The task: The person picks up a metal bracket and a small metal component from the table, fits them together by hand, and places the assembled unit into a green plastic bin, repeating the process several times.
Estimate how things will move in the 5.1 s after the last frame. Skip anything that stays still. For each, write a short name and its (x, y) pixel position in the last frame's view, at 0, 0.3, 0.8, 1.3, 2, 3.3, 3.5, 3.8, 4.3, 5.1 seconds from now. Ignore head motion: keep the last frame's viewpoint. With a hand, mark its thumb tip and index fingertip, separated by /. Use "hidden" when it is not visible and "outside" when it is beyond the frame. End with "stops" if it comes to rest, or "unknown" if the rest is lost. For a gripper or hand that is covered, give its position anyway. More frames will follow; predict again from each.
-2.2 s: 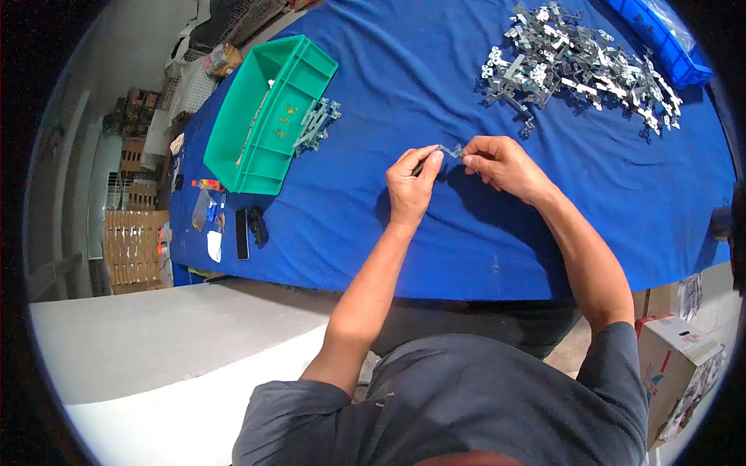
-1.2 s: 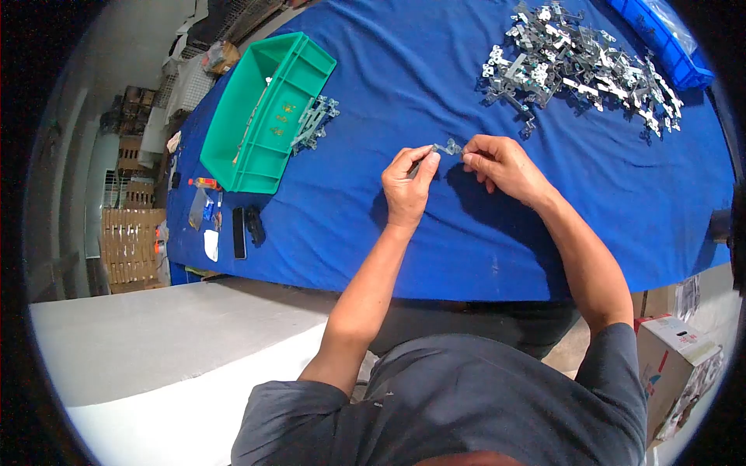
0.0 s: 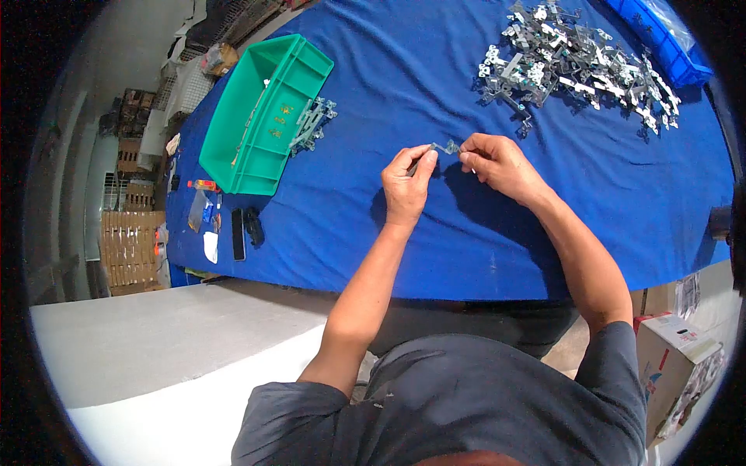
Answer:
small thin metal pin: (460, 149) (460, 151) (463, 147) (474, 123) (462, 149) stops
right hand: (462, 157)/(461, 160) (462, 159)/(462, 161) (463, 155)/(462, 153) (472, 136)/(471, 136) (464, 156)/(463, 152) (464, 156)/(464, 158) (465, 155)/(464, 157) (464, 154)/(465, 156) (464, 153)/(465, 151) (464, 156)/(466, 159)

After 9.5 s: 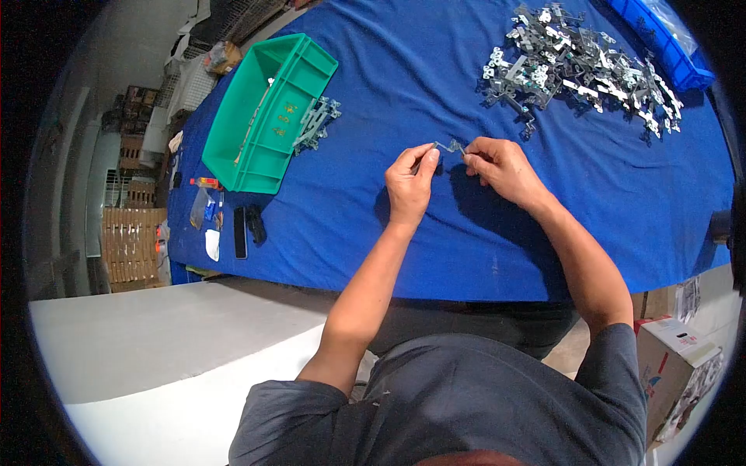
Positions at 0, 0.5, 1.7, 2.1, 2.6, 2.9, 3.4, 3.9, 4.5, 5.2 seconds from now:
silver metal bracket: (443, 147) (450, 151) (450, 151) (443, 146) (448, 150) (453, 151) (448, 150) (426, 160) (434, 165) (447, 161)
small thin metal pin: (464, 150) (460, 147) (461, 146) (465, 150) (460, 146) (469, 136) (461, 152) (453, 167) (457, 151) (463, 153)
left hand: (434, 154)/(435, 149) (445, 157)/(443, 150) (445, 157)/(443, 149) (436, 154)/(435, 149) (442, 155)/(440, 150) (446, 158)/(445, 150) (434, 155)/(435, 142) (414, 149)/(421, 140) (432, 157)/(440, 149) (445, 164)/(444, 157)
right hand: (468, 158)/(466, 160) (466, 156)/(468, 154) (466, 154)/(469, 151) (470, 153)/(469, 155) (466, 158)/(468, 154) (475, 143)/(478, 139) (471, 157)/(468, 148) (460, 169)/(458, 168) (463, 155)/(465, 156) (468, 155)/(467, 154)

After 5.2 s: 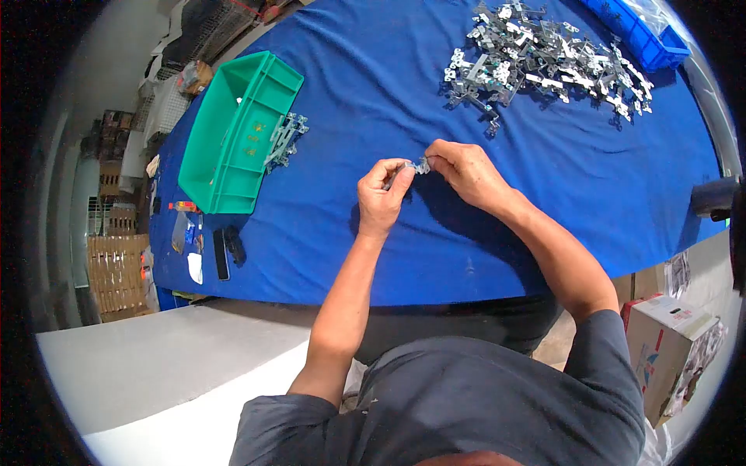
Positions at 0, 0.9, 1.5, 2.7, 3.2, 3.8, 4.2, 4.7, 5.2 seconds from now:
small thin metal pin: (428, 157) (425, 159) (422, 155) (433, 143) (424, 155) (432, 143) (427, 158) (431, 154) (423, 155)
right hand: (433, 159)/(432, 158) (427, 162)/(427, 166) (429, 159)/(424, 161) (436, 139)/(432, 145) (429, 160)/(424, 162) (434, 147)/(433, 148) (430, 159)/(426, 161) stops

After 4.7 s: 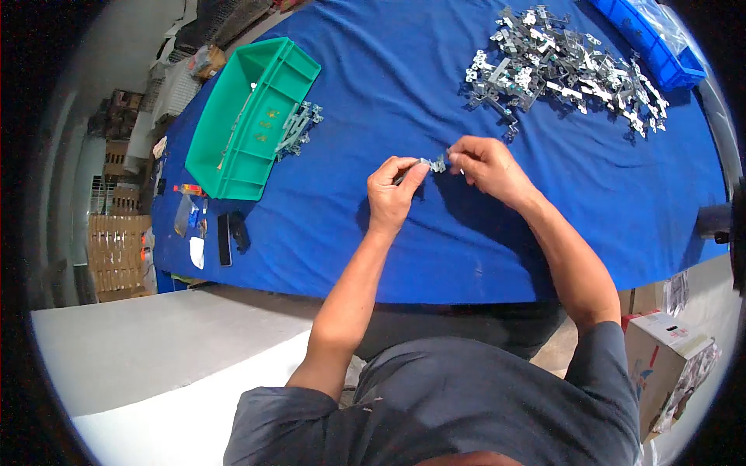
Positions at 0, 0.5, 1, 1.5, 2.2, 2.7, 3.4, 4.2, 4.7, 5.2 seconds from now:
right hand: (451, 157)/(450, 161) (447, 159)/(443, 161) (448, 166)/(446, 169) (449, 153)/(446, 153) (448, 158)/(443, 161) (449, 163)/(448, 166) (456, 141)/(449, 143) (450, 166)/(447, 170) (449, 161)/(444, 163) (450, 160)/(451, 166)

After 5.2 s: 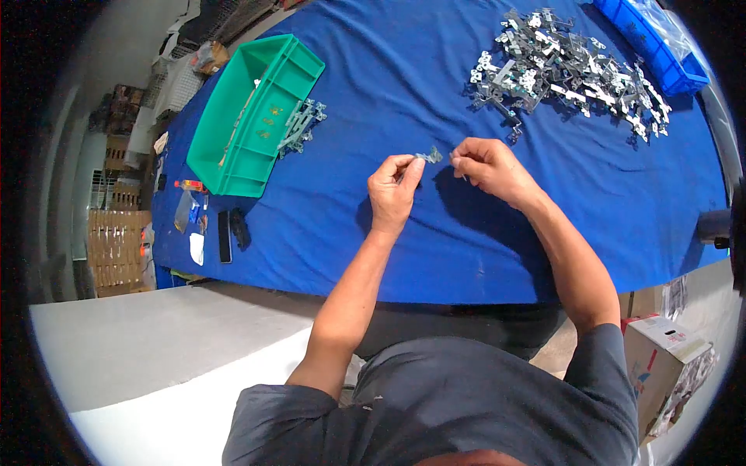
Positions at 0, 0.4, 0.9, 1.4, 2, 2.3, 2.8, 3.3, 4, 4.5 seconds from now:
right hand: (454, 160)/(454, 166) (451, 165)/(452, 165) (454, 149)/(455, 146) (450, 166)/(451, 167) (456, 159)/(456, 162) (451, 165)/(452, 165) (454, 151)/(455, 148) (450, 167)/(451, 167) stops

